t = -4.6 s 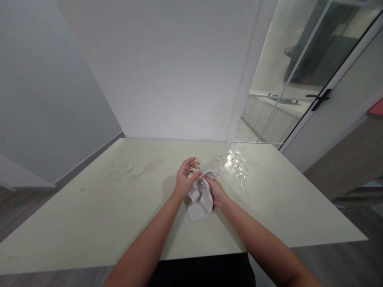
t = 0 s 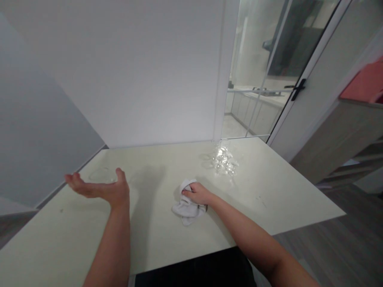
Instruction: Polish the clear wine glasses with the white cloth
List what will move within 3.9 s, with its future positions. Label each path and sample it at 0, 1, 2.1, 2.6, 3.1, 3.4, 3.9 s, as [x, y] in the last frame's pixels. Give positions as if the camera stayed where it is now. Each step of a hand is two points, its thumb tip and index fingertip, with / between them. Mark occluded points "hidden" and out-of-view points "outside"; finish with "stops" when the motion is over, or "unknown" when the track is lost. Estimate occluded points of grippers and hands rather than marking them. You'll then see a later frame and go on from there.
white cloth: [187, 204] [194, 186] [197, 192] stops
clear wine glass: [104, 179] [171, 171] [193, 182] stops
left hand: [124, 172]/[77, 177] [181, 175]/[172, 164] [196, 184]/[197, 186] [196, 182]/[193, 188] [194, 184]/[193, 181] [194, 180]/[195, 186] [194, 185]/[194, 181]
right hand: [183, 193]/[186, 197] [205, 168]/[190, 174] [198, 175]/[200, 172] [198, 176]/[198, 175] [198, 175]/[199, 173] [199, 174]/[200, 174] [198, 175]/[200, 171]

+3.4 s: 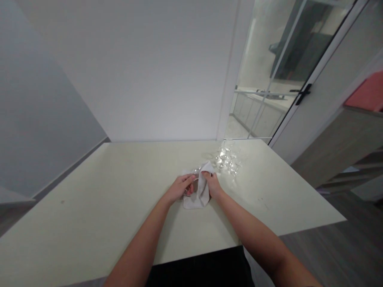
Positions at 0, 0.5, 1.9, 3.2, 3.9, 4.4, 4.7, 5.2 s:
white cloth: [199, 191] [199, 190] [209, 183] [206, 185] [206, 178] [201, 179] [203, 181] [206, 181]
clear wine glass: [195, 180] [195, 180] [183, 171] [188, 174] [173, 168] [199, 183] [201, 181] [199, 178]
left hand: [196, 178]/[197, 185] [197, 183]/[197, 180] [197, 177]/[188, 183] [198, 179]/[193, 184] [184, 169]/[183, 174] [202, 183]/[203, 184] [202, 183]/[200, 181] [201, 181]/[198, 174]
right hand: [201, 173]/[202, 173] [200, 173]/[202, 170] [224, 164]/[210, 167] [219, 164]/[203, 169] [227, 165]/[209, 163] [206, 173]/[198, 175] [208, 170]/[208, 169] [215, 165]/[214, 165]

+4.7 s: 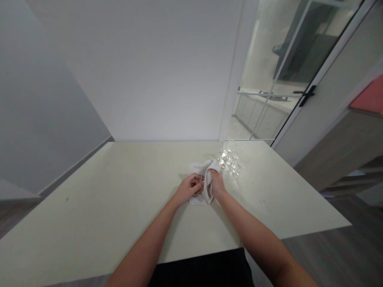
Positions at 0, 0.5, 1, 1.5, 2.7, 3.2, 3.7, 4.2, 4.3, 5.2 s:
white cloth: [205, 181] [208, 181] [207, 181] [204, 191] [207, 185] [206, 186] [201, 192] [199, 191] [198, 195] [199, 202]
clear wine glass: [203, 182] [201, 178] [200, 180] [197, 182] [200, 181] [200, 178] [197, 176] [187, 173] [188, 175] [192, 176]
left hand: [204, 184]/[202, 182] [203, 182]/[200, 174] [196, 179]/[198, 178] [198, 184]/[195, 180] [202, 180]/[197, 181] [200, 177]/[197, 176] [200, 178]/[194, 166] [193, 172]/[185, 165] [193, 174]/[186, 168] [191, 175]/[193, 168]
right hand: [210, 170]/[210, 169] [217, 166]/[216, 165] [212, 169]/[213, 167] [211, 169]/[208, 171] [217, 169]/[215, 168] [213, 168]/[210, 168] [204, 172]/[199, 171] [194, 185]/[195, 178] [193, 188]/[192, 183] [193, 187]/[192, 185]

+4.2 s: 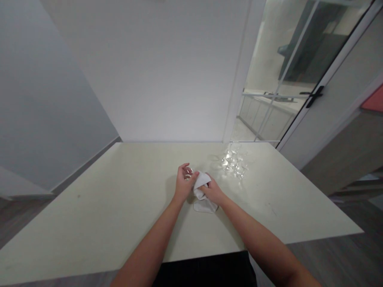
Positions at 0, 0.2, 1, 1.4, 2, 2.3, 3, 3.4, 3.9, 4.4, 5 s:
white cloth: [203, 192] [202, 196] [203, 203] [202, 198] [205, 209] [201, 197] [202, 201] [202, 194] [201, 194] [202, 190] [204, 192]
left hand: [197, 173]/[189, 165] [197, 175]/[190, 169] [195, 176]/[197, 169] [198, 175]/[197, 170] [194, 177]/[199, 170] [200, 176]/[198, 168] [199, 176]/[198, 170] [183, 169]/[188, 165] [182, 166]/[191, 172] stops
right hand: [198, 186]/[198, 179] [197, 188]/[196, 184] [197, 188]/[196, 185] [198, 187]/[198, 185] [196, 194]/[195, 192] [196, 189]/[195, 185] [196, 188]/[194, 185] [200, 181]/[199, 177] [197, 187]/[196, 180] [202, 180]/[202, 177] [206, 175]/[205, 174]

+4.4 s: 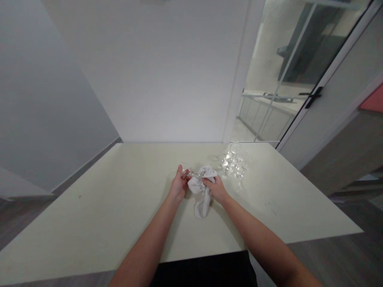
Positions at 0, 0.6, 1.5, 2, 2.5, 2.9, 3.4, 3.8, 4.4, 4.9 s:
white cloth: [202, 191] [204, 192] [207, 189] [205, 198] [208, 190] [205, 189] [203, 185] [205, 182] stops
left hand: [181, 166]/[189, 170] [183, 167]/[191, 171] [199, 180]/[192, 168] [194, 186]/[199, 172] [198, 181]/[196, 169] [195, 181]/[195, 169] [194, 184]/[198, 171] [196, 184]/[201, 172] [195, 183]/[198, 171] [194, 182]/[198, 170]
right hand: [202, 180]/[203, 177] [206, 175]/[205, 174] [217, 170]/[209, 169] [200, 183]/[197, 183] [218, 171]/[212, 170] [206, 177]/[203, 175] [199, 185]/[195, 181] [202, 183]/[199, 178] stops

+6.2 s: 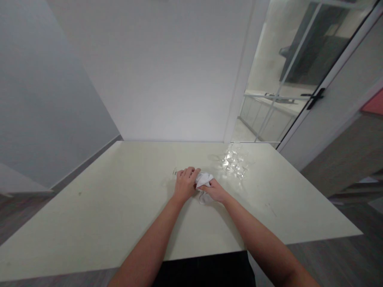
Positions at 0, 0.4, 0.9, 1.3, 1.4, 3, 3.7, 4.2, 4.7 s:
white cloth: [203, 184] [204, 182] [212, 177] [207, 176] [204, 182] [195, 185] [194, 187] hidden hidden
clear wine glass: [189, 176] [189, 176] [194, 175] [194, 176] [195, 177] [227, 168] [232, 174] stops
left hand: [194, 183]/[199, 170] [195, 183]/[199, 170] [203, 180]/[194, 168] [201, 183]/[196, 170] [199, 184]/[197, 171] [235, 170]/[227, 163] [236, 194]/[228, 187] [236, 194]/[230, 186] [221, 177]/[218, 169]
right hand: [198, 187]/[196, 184] [198, 186]/[197, 185] [210, 174]/[207, 172] [202, 181]/[198, 179] [197, 187]/[192, 182] [196, 194]/[193, 192] [207, 176]/[207, 171] unknown

